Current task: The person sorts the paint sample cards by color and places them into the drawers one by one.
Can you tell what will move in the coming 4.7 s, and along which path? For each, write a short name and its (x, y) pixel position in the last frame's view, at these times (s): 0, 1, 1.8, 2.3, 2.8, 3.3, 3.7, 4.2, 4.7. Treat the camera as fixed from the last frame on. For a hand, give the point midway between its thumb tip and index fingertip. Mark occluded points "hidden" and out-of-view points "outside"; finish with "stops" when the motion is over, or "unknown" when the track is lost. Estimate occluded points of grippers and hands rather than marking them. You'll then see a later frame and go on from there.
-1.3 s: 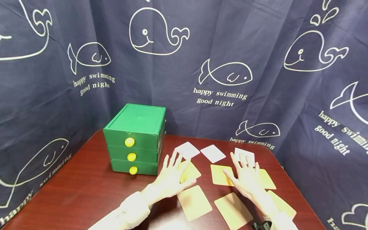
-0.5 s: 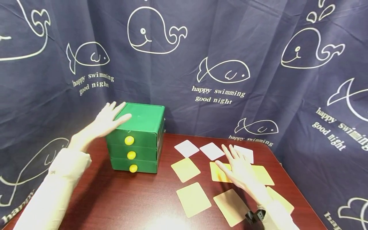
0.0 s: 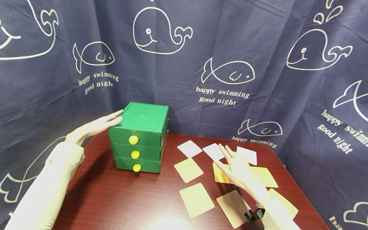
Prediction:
green drawer with yellow knob: (135, 138) (135, 138) (135, 138) (135, 138) (134, 138) (132, 141) (132, 141) (131, 142) (129, 148)
right hand: (220, 153) (162, 149) (131, 143) (129, 141) (129, 142) (126, 148) (123, 147) (121, 150) (114, 161)

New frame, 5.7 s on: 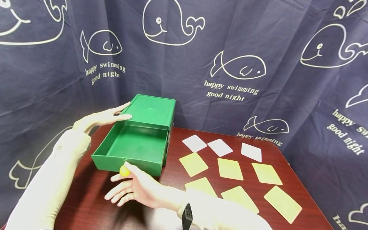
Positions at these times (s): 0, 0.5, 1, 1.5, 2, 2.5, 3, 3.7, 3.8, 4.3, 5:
tan paint sample card: (201, 190) (201, 190) (201, 190) (201, 190) (199, 190) (195, 174) (190, 143) (148, 136) (144, 137) (135, 143) (140, 150)
right hand: (117, 173) (138, 196) (197, 191) (200, 193) (201, 192) (200, 172) (194, 143) (154, 134) (149, 134) (140, 140) (169, 141)

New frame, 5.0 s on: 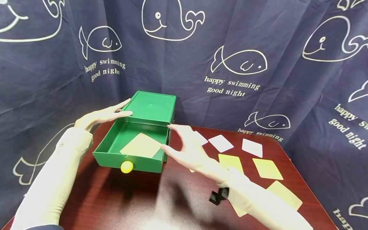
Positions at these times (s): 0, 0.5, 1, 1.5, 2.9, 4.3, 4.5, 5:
tan paint sample card: (240, 204) (240, 204) (239, 195) (237, 193) (180, 134) (143, 148) stops
right hand: (170, 138) (230, 168) (241, 193) (239, 191) (183, 131) (167, 137) (199, 146) (261, 169)

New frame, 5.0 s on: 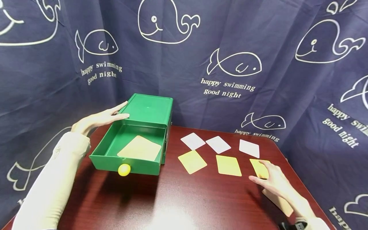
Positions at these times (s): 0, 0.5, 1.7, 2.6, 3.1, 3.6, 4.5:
tan paint sample card: (280, 201) (278, 194) (236, 159) (176, 133) (142, 134) (141, 148) (142, 142)
right hand: (258, 169) (278, 190) (236, 155) (176, 132) (141, 133) (133, 139) (116, 180)

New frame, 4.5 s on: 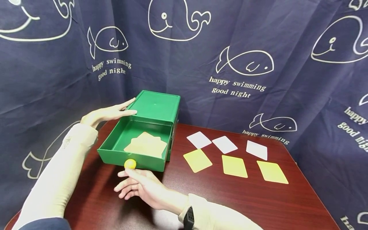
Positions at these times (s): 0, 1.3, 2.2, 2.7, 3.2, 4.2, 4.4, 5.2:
green drawer with yellow knob: (137, 145) (140, 138) (145, 131) (147, 126) stops
green drawer with yellow knob: hidden hidden hidden (148, 139) (148, 139) (147, 142) (146, 143) (144, 150)
right hand: (122, 175) (130, 155) (141, 137) (144, 130) (138, 142) (142, 147) (140, 152) (134, 167)

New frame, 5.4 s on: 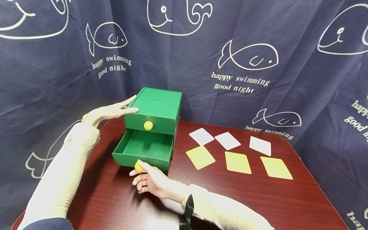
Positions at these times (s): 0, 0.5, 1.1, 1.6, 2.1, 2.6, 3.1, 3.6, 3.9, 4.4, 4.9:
yellow paint sample card: (201, 157) (201, 157) (201, 157) (201, 157) (197, 157) (195, 159) (188, 152) (168, 150) (151, 148) (141, 150) (147, 157)
right hand: (135, 170) (133, 178) (163, 189) (201, 154) (201, 158) (200, 161) (194, 153) (173, 152) (158, 150) (147, 152) (167, 151)

